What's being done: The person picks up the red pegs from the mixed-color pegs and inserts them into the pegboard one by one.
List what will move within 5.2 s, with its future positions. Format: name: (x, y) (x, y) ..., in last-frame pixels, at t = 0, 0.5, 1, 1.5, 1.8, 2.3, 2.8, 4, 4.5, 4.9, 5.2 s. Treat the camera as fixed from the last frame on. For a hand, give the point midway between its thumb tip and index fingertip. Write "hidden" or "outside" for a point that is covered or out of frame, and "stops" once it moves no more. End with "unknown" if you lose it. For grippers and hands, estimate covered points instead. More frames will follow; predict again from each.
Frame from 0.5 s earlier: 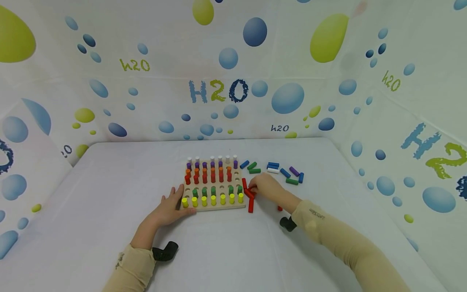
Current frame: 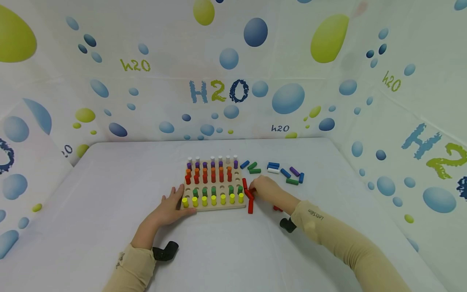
red wooden peg: (253, 191) (254, 191) (256, 183) (260, 178) (259, 177) (253, 175) (243, 174) (238, 175) stops
right hand: (246, 193) (244, 190) (248, 182) (253, 176) (253, 175) (247, 172) (237, 172) (232, 172) stops

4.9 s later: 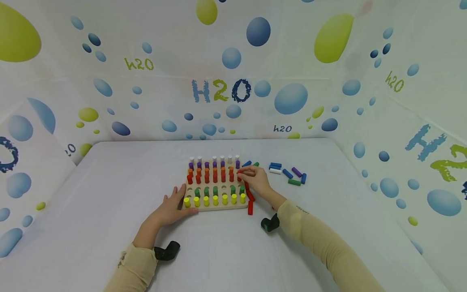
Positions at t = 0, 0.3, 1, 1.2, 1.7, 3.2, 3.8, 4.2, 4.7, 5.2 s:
right hand: (233, 172) (234, 171) (243, 173) (246, 173) (244, 177) (241, 182) (241, 184) (241, 185) (243, 180) (234, 178)

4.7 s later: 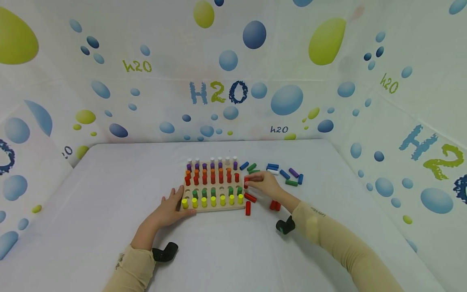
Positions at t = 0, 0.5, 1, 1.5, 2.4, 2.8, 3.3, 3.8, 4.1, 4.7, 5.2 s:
red wooden peg: (246, 182) (238, 181) (222, 181) (209, 183) (190, 184) (188, 185) stops
right hand: (240, 181) (231, 179) (215, 179) (202, 181) (184, 184) (181, 185) (180, 188) (181, 187) (185, 184) (197, 182) (215, 183)

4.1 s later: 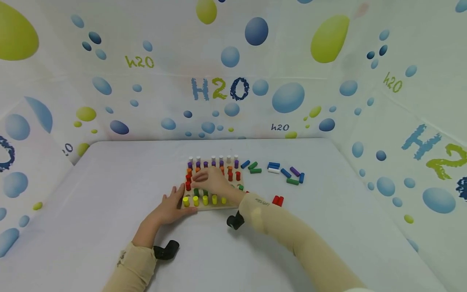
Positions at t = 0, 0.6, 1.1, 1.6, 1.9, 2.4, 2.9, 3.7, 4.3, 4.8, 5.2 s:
red wooden peg: (248, 192) (248, 192) (248, 192) (248, 192) (248, 192) (248, 192) (251, 195) (247, 194) (250, 190) (251, 178) (247, 173)
right hand: (186, 182) (198, 180) (217, 181) (231, 183) (238, 183) (243, 185) (241, 191) (242, 196) (240, 192) (242, 178) (240, 172)

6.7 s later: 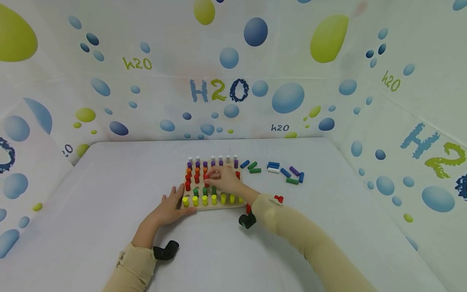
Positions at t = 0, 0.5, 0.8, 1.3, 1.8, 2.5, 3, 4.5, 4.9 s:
red wooden peg: (207, 180) (199, 182) (198, 183) stops
right hand: (200, 179) (194, 184) (192, 183) (190, 185) (192, 182) (214, 180) (229, 181) (243, 205) (243, 212)

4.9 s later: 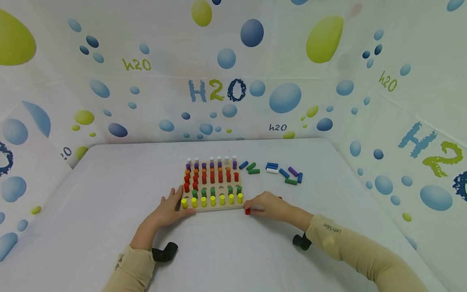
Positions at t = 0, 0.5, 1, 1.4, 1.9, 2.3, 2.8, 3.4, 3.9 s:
red wooden peg: (248, 209) (250, 209) (251, 209) (251, 206) (250, 201) (252, 195) (251, 190) (243, 181) (229, 176)
right hand: (241, 211) (244, 212) (246, 211) (244, 208) (243, 202) (246, 195) (246, 189) (237, 180) (223, 176)

